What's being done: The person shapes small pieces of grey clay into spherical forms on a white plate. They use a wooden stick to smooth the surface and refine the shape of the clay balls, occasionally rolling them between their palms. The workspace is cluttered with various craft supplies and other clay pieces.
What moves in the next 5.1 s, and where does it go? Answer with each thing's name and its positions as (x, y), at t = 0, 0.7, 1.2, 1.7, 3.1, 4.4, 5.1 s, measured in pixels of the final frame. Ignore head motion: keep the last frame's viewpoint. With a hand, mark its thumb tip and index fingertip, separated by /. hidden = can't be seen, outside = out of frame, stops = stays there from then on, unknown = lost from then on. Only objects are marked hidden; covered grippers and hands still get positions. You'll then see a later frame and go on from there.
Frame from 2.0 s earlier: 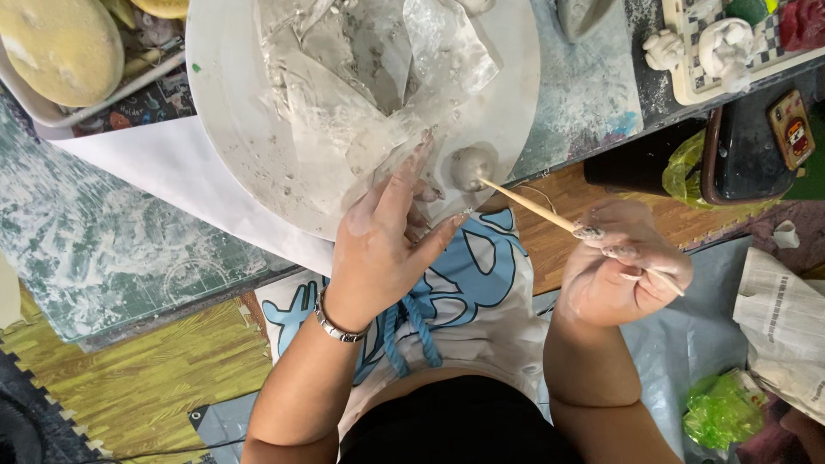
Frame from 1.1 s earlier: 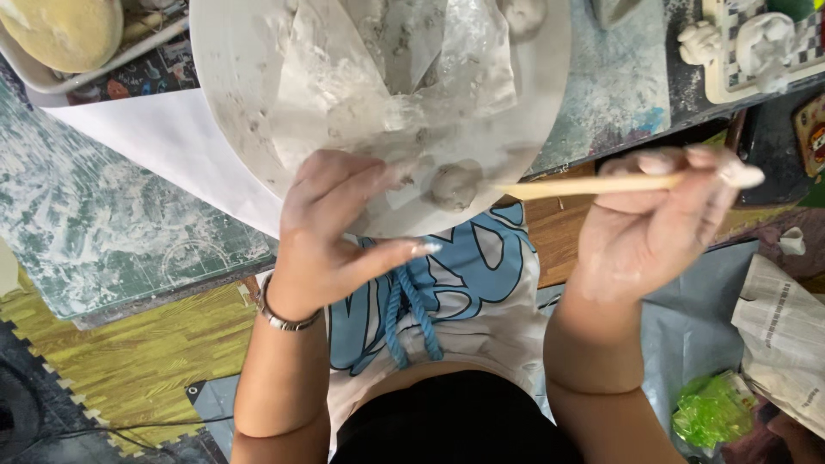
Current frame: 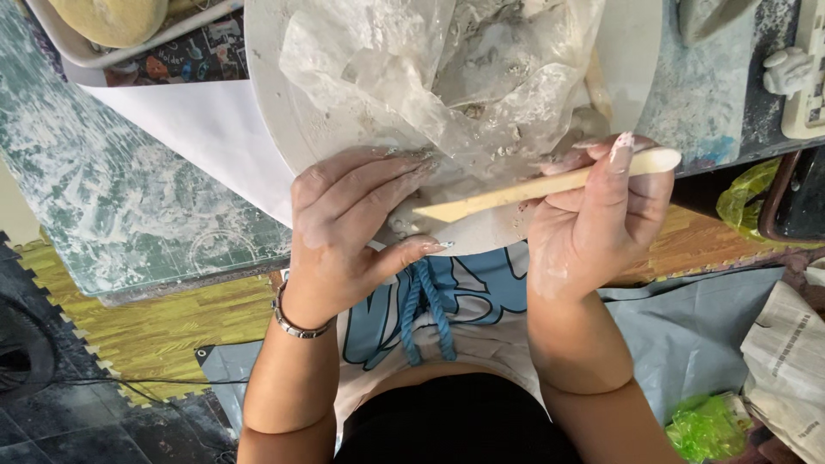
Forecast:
wooden sculpting stick: (548, 186) (587, 190) (695, 268) (627, 287) (571, 217) (534, 248) (529, 253)
grey clay ball: (410, 217) (429, 213) (510, 196) (528, 187) (528, 187) (523, 181) (519, 183)
grey clay ball: (586, 126) (590, 122) (612, 34) hidden (630, 4) stops
clay lump in plastic wrap: (458, 71) (454, 74) (452, 77) (456, 75) (460, 52) stops
flat wooden modelling knife: (597, 84) (605, 65) hidden hidden hidden hidden hidden
left hand: (442, 248)/(415, 173) (446, 256)/(426, 171) (487, 267)/(467, 196) (493, 243)/(484, 194) (508, 248)/(501, 188) (509, 259)/(519, 181) (512, 259)/(507, 173)
right hand: (624, 158)/(611, 158) (686, 167)/(654, 160) (799, 284)/(788, 251) (666, 333)/(684, 298) (519, 218)/(570, 162) (495, 251)/(549, 180) (493, 250)/(546, 178)

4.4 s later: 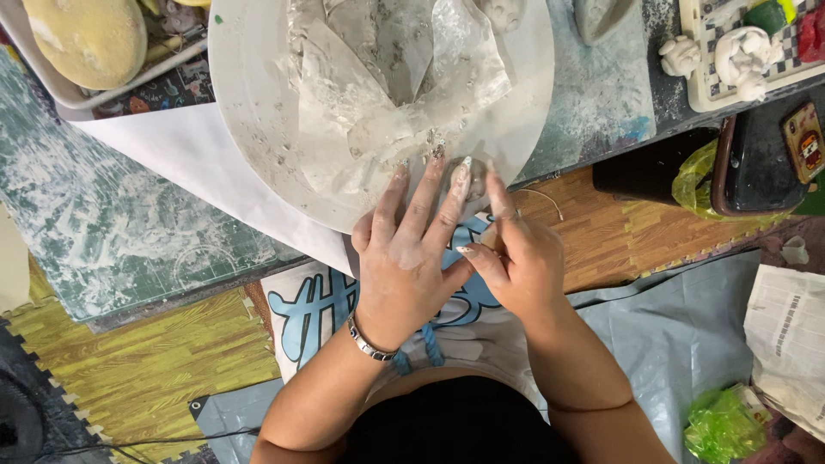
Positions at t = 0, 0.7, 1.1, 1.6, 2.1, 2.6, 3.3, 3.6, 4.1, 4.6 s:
wooden sculpting stick: (490, 236) (485, 239) (514, 197) (503, 194) (509, 200) (515, 226) (653, 184) (633, 213) (613, 215) (522, 221)
grey clay ball: (472, 179) (467, 180) (461, 183) (451, 194) (454, 194) (450, 188) (443, 191) (386, 199) (310, 156) (242, 18)
grey clay ball: (503, 12) (503, 12) (503, 12) (503, 12) (503, 12) (503, 12) (509, 37) (511, 107) (462, 175) (346, 183)
clay lump in plastic wrap: (393, 71) (393, 71) (393, 71) (393, 71) (393, 71) (393, 71) (389, 76) (387, 65) (393, 49) (393, 63)
flat wooden modelling knife: hidden hidden hidden hidden hidden hidden hidden (503, 64) (484, 131) (406, 185)
left hand: (470, 248)/(462, 175) (472, 248)/(451, 169) (484, 254)/(439, 169) (464, 259)/(428, 177) (462, 253)/(424, 169) (448, 238)/(432, 189) (443, 259)/(392, 189) (395, 250)/(319, 167) (308, 209)/(199, 158) (385, 211)/(335, 157)
right hand: (457, 243)/(492, 174) (454, 242)/(487, 171) (473, 190)/(477, 164) (459, 197)/(460, 183) (468, 201)/(468, 172) (480, 218)/(497, 165) (765, 185)/(688, 113) (762, 229)/(670, 149) (679, 280)/(680, 196) (557, 252)/(551, 224)

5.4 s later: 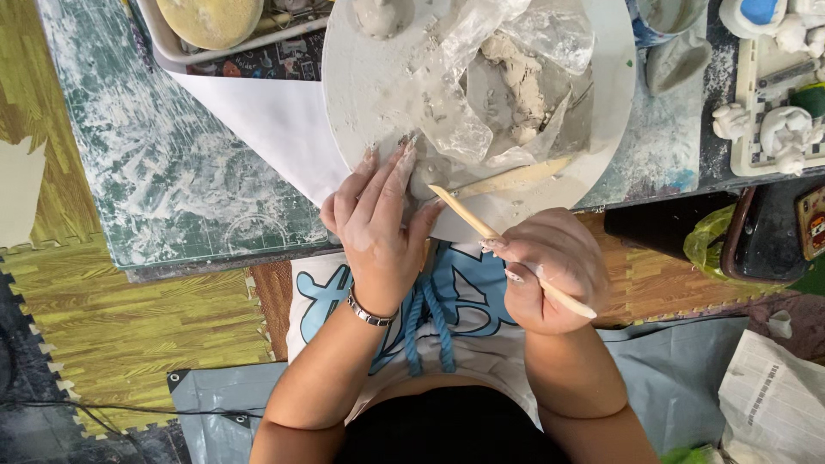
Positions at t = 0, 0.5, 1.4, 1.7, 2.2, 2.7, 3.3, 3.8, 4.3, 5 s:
wooden sculpting stick: (509, 251) (507, 252) (466, 260) (498, 253) (554, 204) (419, 109) stops
grey clay ball: (379, 13) (379, 13) (379, 13) (379, 13) (379, 13) (379, 13) (379, 13) (379, 13) (373, 13) (355, 111)
grey clay ball: (429, 177) (429, 177) (429, 177) (429, 177) (429, 177) (429, 177) (429, 177) (429, 177) (427, 196) (492, 204)
clay lump in plastic wrap: (509, 80) (509, 80) (509, 80) (509, 80) (509, 80) (509, 80) (509, 80) (509, 80) (520, 61) (500, 57)
flat wooden modelling knife: (509, 178) (509, 178) (509, 178) (509, 178) (509, 178) (509, 178) (509, 178) (509, 178) (502, 210) hidden
left hand: (439, 204)/(405, 153) (438, 205)/(407, 154) (432, 201)/(409, 152) (445, 205)/(414, 152) (328, 292)/(284, 260) (305, 370)/(263, 334) (318, 384)/(284, 331) (263, 337)/(278, 263) (407, 253)/(387, 210) (469, 293)/(449, 255)
right hand: (510, 258)/(507, 242) (500, 251)/(501, 242) (443, 266)/(456, 253) (500, 246)/(506, 243) (534, 227)/(544, 208) (452, 187)/(456, 119) (523, 247)/(542, 211) (514, 225)/(528, 211) (507, 159)/(514, 141) (531, 145)/(539, 121)

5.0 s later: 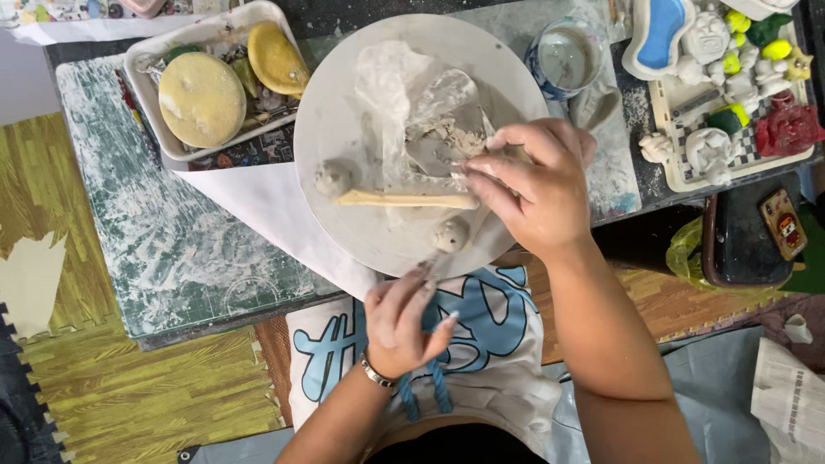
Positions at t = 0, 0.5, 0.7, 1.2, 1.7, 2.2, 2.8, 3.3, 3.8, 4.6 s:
wooden sculpting stick: (405, 200) (411, 197) (435, 176) (498, 168) (479, 163) (516, 175) (515, 167) (515, 158) (505, 152) (500, 128)
clay lump in plastic wrap: (436, 126) (438, 117) (435, 119) (452, 121) (453, 119) (450, 128) (450, 127) (460, 121) (455, 121) (448, 117)
left hand: (449, 315)/(425, 283) (460, 317)/(439, 280) (424, 310)/(413, 278) (433, 168)/(445, 126) (427, 166)/(448, 111) (424, 168)/(448, 114) (422, 172)/(445, 114) (436, 166)/(447, 107) (424, 174)/(444, 112) (427, 163)/(436, 103)
right hand: (472, 186)/(472, 167) (435, 207)/(437, 186) (459, 188)/(465, 173) (505, 179)/(514, 156) (461, 165)/(470, 156) (497, 173)/(514, 166) (504, 155)/(519, 154) (496, 146)/(515, 145) (480, 149)/(493, 143) (478, 125)/(486, 127)

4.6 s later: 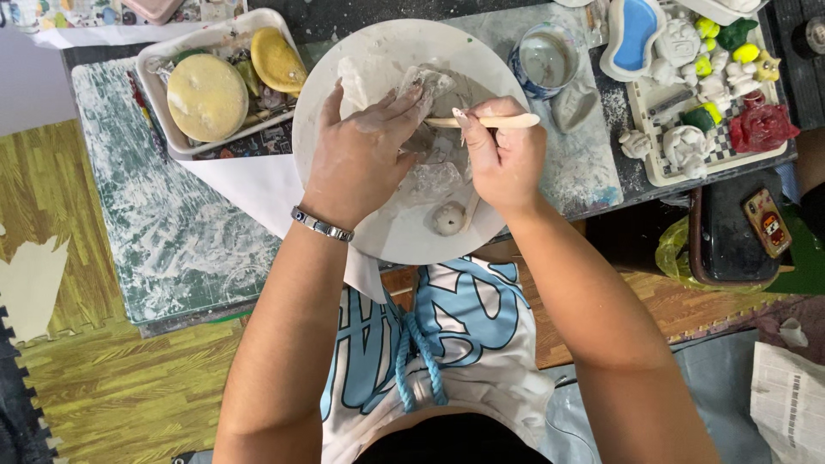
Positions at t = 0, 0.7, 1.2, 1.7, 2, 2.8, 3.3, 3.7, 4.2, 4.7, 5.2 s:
wooden sculpting stick: (482, 122) (494, 153) (494, 141) (549, 134) (593, 156) (479, 141) (418, 121) (399, 157) stops
small pinch of grey clay: hidden hidden hidden hidden hidden (411, 141) (405, 148) (448, 149) (469, 144) (487, 134) (478, 162)
left hand: (418, 157)/(424, 101) (417, 160)/(425, 107) (420, 158)/(427, 105) (428, 143)/(430, 108) (432, 166)/(430, 160) (418, 141)/(401, 142) (392, 155)/(398, 144) (441, 164)/(444, 149) (464, 148)/(458, 144) (463, 161)/(447, 155) (456, 162)/(447, 144)
right hand: (463, 120)/(470, 122) (481, 147)/(487, 142) (484, 136)/(491, 138) (556, 125)/(561, 131) (620, 151)/(616, 151) (464, 161)/(482, 150) (448, 137)/(457, 115) (459, 157)/(445, 164) (474, 149)/(457, 155) (499, 142)/(493, 135) (488, 171)/(498, 157)

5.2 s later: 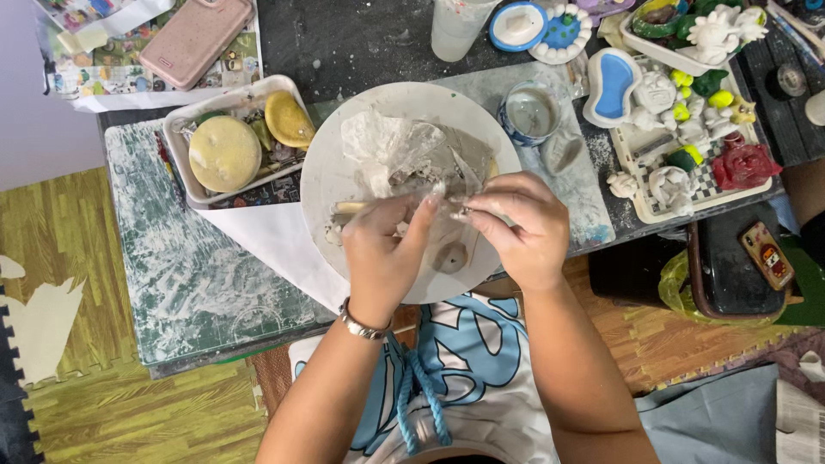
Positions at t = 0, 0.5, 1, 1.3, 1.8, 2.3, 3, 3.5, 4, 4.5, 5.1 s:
small pinch of grey clay: (458, 206) (443, 228) (431, 238) (422, 235) (403, 255) (387, 273) (384, 269) (374, 255) (440, 310) (427, 314) (424, 330)
left hand: (436, 207)/(428, 191) (440, 230)/(447, 226) (428, 244)/(439, 251) (429, 237)/(438, 232) (428, 281)/(434, 265) (378, 274)/(399, 279) (375, 267)/(392, 272) (367, 259)/(387, 257) (438, 320)/(449, 324) (432, 330)/(445, 335) (408, 321)/(424, 327)
right hand: (468, 214)/(474, 201) (442, 236)/(440, 204) (428, 246)/(429, 217) (425, 235)/(424, 224) (501, 10)/outside (477, 10)/outside outside (460, 24)/(478, 10) (432, 349)/(450, 314) (428, 334)/(439, 324) (454, 347)/(445, 292)

